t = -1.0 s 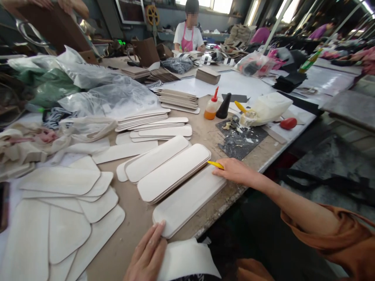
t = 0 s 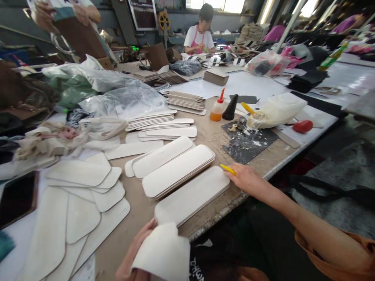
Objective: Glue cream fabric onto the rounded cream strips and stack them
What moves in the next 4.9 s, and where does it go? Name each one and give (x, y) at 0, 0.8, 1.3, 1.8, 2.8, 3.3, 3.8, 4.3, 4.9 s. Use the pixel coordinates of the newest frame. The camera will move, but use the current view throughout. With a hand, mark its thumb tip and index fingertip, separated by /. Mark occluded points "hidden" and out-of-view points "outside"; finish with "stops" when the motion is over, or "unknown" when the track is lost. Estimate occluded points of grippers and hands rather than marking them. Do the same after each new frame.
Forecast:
yellow-handled glue brush: (231, 171) (232, 179) (240, 171) (240, 177) (270, 137) (283, 107) (268, 117) (231, 155) (232, 180)
bunch of cream fabric strips: hidden (134, 240) (131, 231) (131, 239) hidden hidden hidden (156, 188) (151, 200)
rounded cream strip: (192, 197) (191, 203) (191, 210) (192, 209) (175, 157) stops
single cream fabric piece: (192, 197) (191, 203) (191, 210) (192, 209) hidden hidden hidden hidden hidden
right hand: (227, 171)/(227, 173) (227, 179)/(223, 179) (224, 174)/(229, 178) (220, 180)/(231, 181) (270, 114)/(264, 131) (285, 101)/(293, 100) (267, 113)/(270, 113) (241, 145)/(239, 146) (243, 175)/(237, 170)

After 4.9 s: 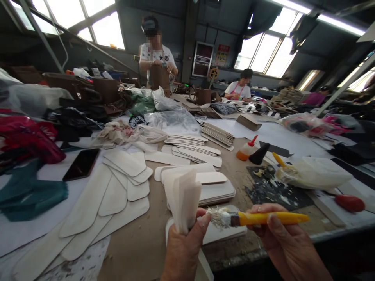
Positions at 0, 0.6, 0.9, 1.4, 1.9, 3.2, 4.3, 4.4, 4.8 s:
yellow-handled glue brush: (257, 219) (252, 229) (254, 233) (269, 235) (256, 229) (184, 256) (201, 243) (211, 240) (201, 243)
bunch of cream fabric strips: (184, 205) (185, 216) (188, 217) (188, 220) outside outside outside stops
left hand: (211, 212)/(205, 216) (213, 230)/(208, 230) (216, 234)/(209, 230) (216, 238)/(202, 254) (156, 274)/(175, 256) (153, 275)/(170, 258) stops
right hand: (269, 216)/(262, 211) (268, 222)/(262, 219) (270, 229)/(265, 223) (285, 233)/(281, 230) (254, 224)/(252, 222) (182, 260)/(172, 257) (209, 240)/(203, 239) (217, 237)/(211, 235) (209, 241)/(204, 240)

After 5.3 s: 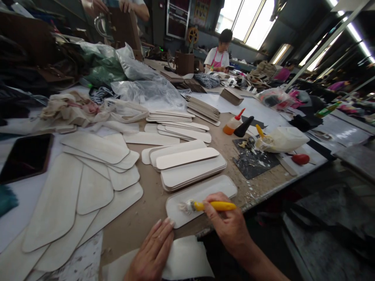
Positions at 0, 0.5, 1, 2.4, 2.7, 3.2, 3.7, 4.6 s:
yellow-handled glue brush: (206, 206) (242, 190) (199, 218) (211, 205) (259, 200) (204, 223) (208, 227) (209, 217)
bunch of cream fabric strips: (180, 258) (180, 259) (180, 258) (180, 256) (175, 239) (164, 238) (172, 240) (164, 244)
left hand: (156, 250)/(175, 233) (154, 250)/(175, 233) (158, 251)/(176, 232) (164, 251)/(177, 233) (163, 242)/(168, 228) (194, 244)/(191, 266) (207, 251)/(205, 260) (179, 237)/(187, 234)
right hand: (209, 202)/(207, 205) (239, 190)/(237, 189) (195, 219)/(190, 221) (213, 202)/(211, 204) (255, 196)/(249, 193) (185, 240)/(192, 240) (192, 239)/(202, 244) (196, 216)/(202, 231)

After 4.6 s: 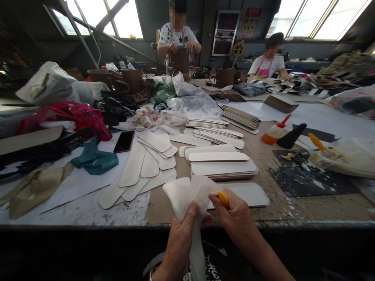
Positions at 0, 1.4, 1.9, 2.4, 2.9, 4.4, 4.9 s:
yellow-handled glue brush: (223, 199) (220, 194) (210, 186) (211, 188) (211, 188) (260, 188) (267, 190)
bunch of cream fabric strips: (186, 205) (180, 217) (202, 229) (201, 224) (205, 223) hidden hidden
single cream fabric piece: (203, 199) (223, 206) (223, 197) stops
left hand: (197, 201)/(204, 208) (186, 216)/(190, 224) (189, 216)/(195, 206) (189, 209)/(195, 204) (192, 208)/(198, 203) unknown
right hand: (212, 194)/(216, 208) (213, 195)/(219, 204) (207, 188)/(213, 194) (208, 189)/(214, 195) (209, 189)/(212, 194) (256, 189)/(259, 193) (261, 189)/(266, 193)

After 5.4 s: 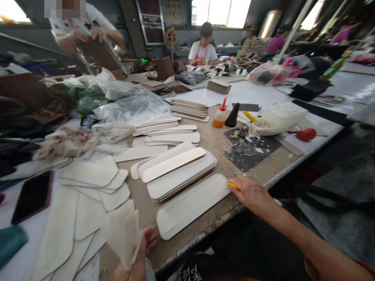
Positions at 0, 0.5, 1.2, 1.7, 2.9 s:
yellow-handled glue brush: (236, 187) (236, 188) (239, 185) (239, 184) (247, 165)
bunch of cream fabric strips: (124, 236) (135, 222) (128, 214) (129, 217) hidden
rounded cream strip: (194, 205) (197, 209) (190, 208) (193, 213) (173, 154)
single cream fabric piece: (194, 205) (197, 208) (190, 208) (193, 213) hidden
left hand: (142, 232)/(151, 230) (154, 227)/(159, 241) (151, 215)/(152, 214) (153, 216)/(151, 214) unknown
right hand: (233, 186)/(230, 188) (230, 189)/(226, 185) (228, 185)/(226, 190) (225, 183)/(229, 188) (230, 157)/(232, 168)

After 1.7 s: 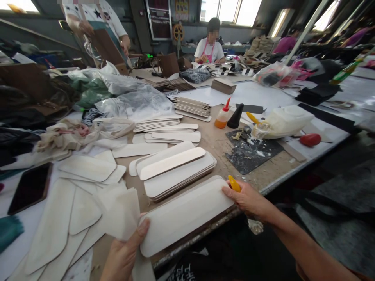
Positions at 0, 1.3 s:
yellow-handled glue brush: (237, 187) (246, 169)
rounded cream strip: (187, 215) (172, 153)
right hand: (222, 186)/(226, 191) (229, 160)/(231, 171)

